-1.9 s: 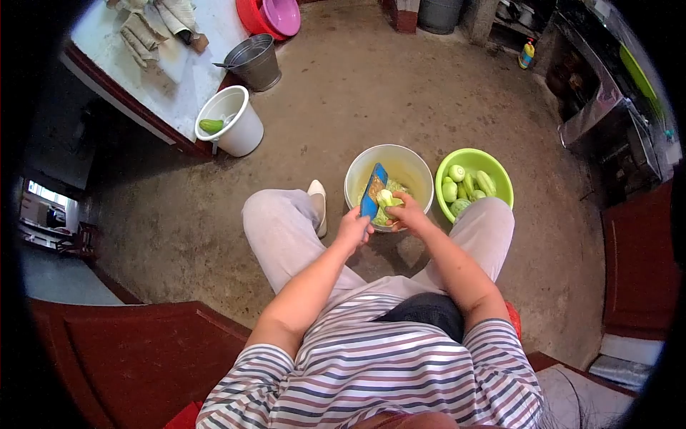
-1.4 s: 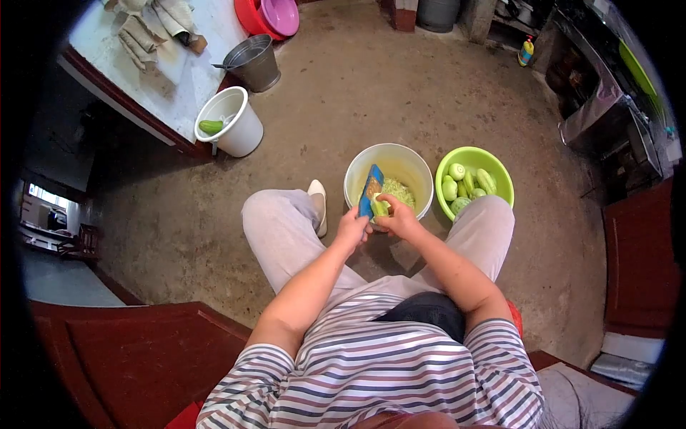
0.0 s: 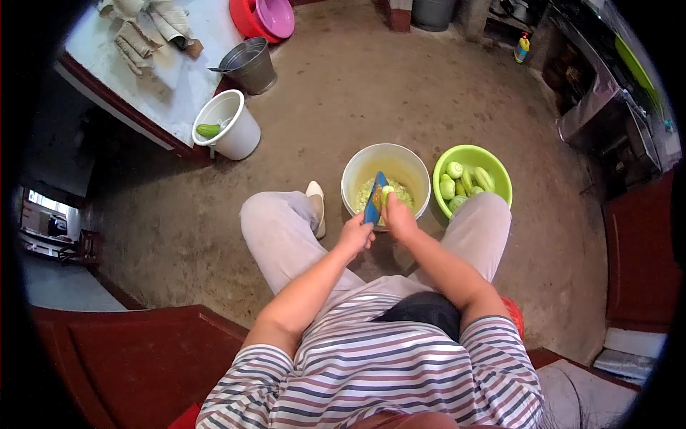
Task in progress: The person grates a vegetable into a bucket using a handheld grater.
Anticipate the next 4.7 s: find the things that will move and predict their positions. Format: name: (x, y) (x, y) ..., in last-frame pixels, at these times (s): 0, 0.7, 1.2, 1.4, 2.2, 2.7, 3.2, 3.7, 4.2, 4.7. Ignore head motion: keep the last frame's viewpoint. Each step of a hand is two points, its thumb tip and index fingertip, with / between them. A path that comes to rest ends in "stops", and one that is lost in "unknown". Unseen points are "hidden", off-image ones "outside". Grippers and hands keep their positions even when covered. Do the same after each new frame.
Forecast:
peeled pale green vegetable: (387, 198) (378, 201) (393, 192) (375, 202) (377, 203) (407, 188) (388, 194) (376, 206) (404, 188) (382, 203)
right hand: (383, 208)/(390, 203) (381, 215)/(386, 207) (396, 200)/(401, 193) (381, 218)/(380, 208) (382, 218)/(383, 209) (407, 195)/(412, 187) (385, 206)/(393, 196) (378, 216)/(385, 206) (406, 193)/(410, 191) (382, 213)/(388, 204)

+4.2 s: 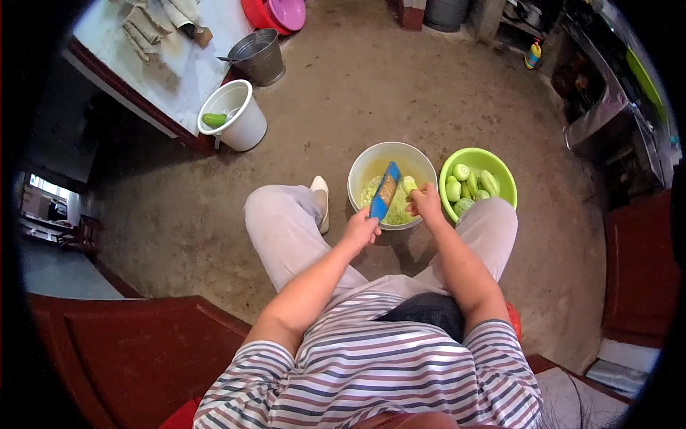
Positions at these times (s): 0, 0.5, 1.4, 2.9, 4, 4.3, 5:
peeled pale green vegetable: (411, 188) (388, 202) (393, 200) (396, 196) (404, 190) (407, 192) (411, 191)
right hand: (413, 193)/(416, 190) (388, 211)/(395, 203) (397, 209)/(400, 207) (396, 201)/(397, 192) (404, 194)/(408, 183) (407, 190)/(409, 186) (410, 190)/(413, 186)

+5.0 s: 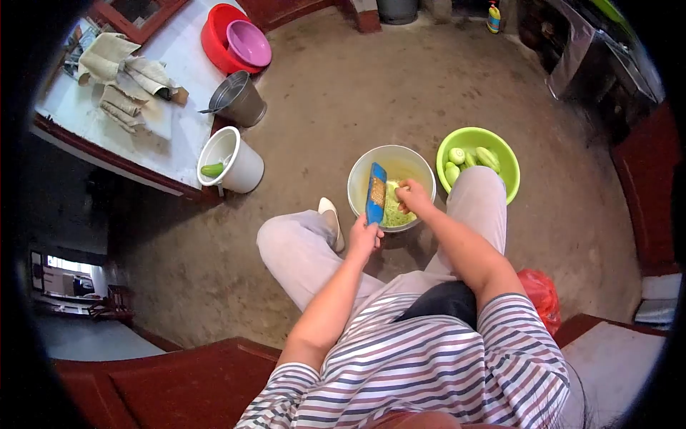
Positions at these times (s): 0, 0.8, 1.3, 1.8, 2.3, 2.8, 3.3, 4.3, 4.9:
blue handheld grater: (376, 193) (372, 194) (381, 197) (369, 195) (380, 195) (384, 199) (371, 196) (389, 201) (373, 198)
peeled pale green vegetable: (401, 190) (393, 192) (396, 190) (378, 204) (398, 188) (398, 189) (379, 205) (406, 187) (386, 199)
right hand: (400, 190)/(402, 185) (396, 195)/(399, 187) (395, 193)/(400, 183) (383, 210)/(382, 198) (397, 193)/(402, 183) (399, 196)/(398, 185) (386, 212)/(381, 202) (405, 193)/(407, 183) (388, 203)/(390, 194)

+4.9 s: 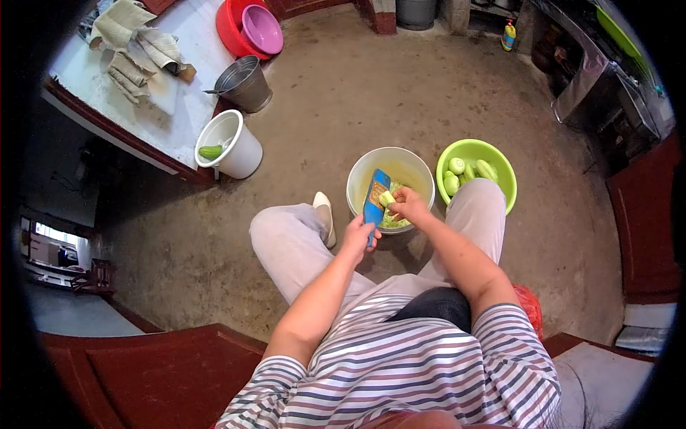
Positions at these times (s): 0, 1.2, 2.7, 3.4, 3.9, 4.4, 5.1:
blue handheld grater: (376, 197) (380, 198) (370, 202) (374, 191) (377, 191) (369, 188) (365, 189)
peeled pale green vegetable: (388, 201) (387, 200) (385, 199) (388, 188) (400, 176) (381, 183) (380, 188)
left hand: (373, 224)/(376, 220) (376, 226)/(379, 220) (374, 224)/(375, 215) (378, 212)/(380, 204) (380, 207)/(385, 205) (378, 205)/(381, 201) (376, 206)/(379, 202)
right hand: (389, 204)/(392, 196) (384, 207)/(390, 192) (388, 205)/(387, 193) (392, 190)/(392, 184) (400, 177)/(402, 171) (384, 185)/(383, 179) (385, 190)/(382, 183)

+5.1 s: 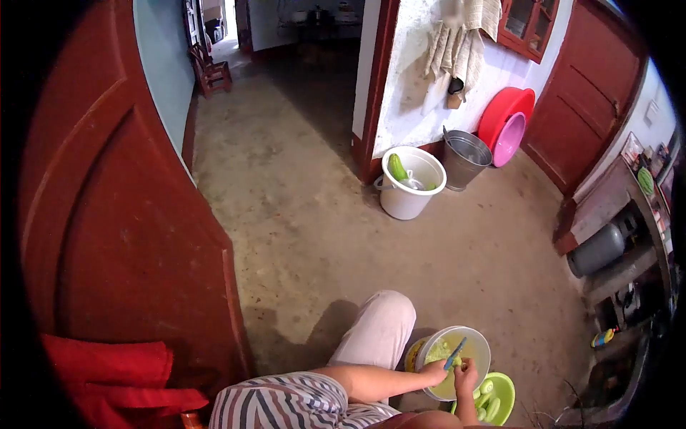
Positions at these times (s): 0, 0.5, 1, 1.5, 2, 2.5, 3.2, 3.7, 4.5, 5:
peeled pale green vegetable: (459, 363) (460, 362) (471, 361) (462, 361) (454, 362) (463, 360) (467, 362) (465, 364) (458, 364) (473, 360)
right hand: (459, 367)/(464, 361) (459, 367)/(462, 362) (471, 364)/(474, 360) (463, 365)/(467, 361) (456, 367)/(459, 361) (462, 363)/(465, 359) (467, 366)/(469, 363) (467, 367)/(470, 365) (454, 368)/(462, 360) (470, 360)/(477, 356)

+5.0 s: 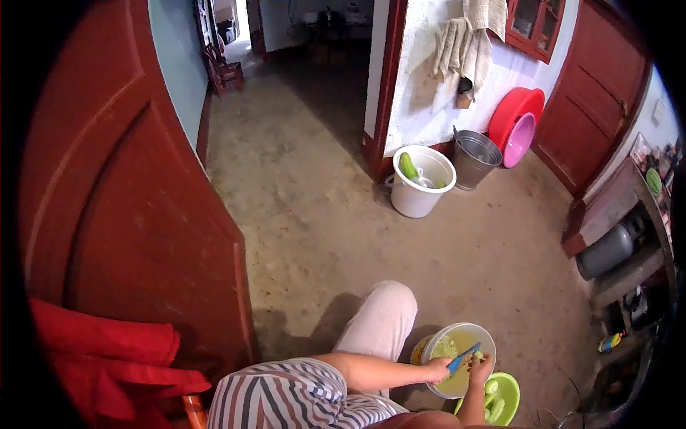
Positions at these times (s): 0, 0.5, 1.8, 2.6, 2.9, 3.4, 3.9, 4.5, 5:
peeled pale green vegetable: (478, 357) (467, 357) (466, 361) (464, 356) (459, 358) (467, 359) (454, 363) (460, 356) (454, 361)
right hand: (475, 358)/(482, 354) (463, 360)/(471, 354) (466, 366)/(471, 356) (466, 360)/(469, 357) (460, 361)/(464, 358) (467, 361)/(472, 358) (454, 368)/(457, 363) (461, 360)/(463, 356) (455, 365)/(460, 361)

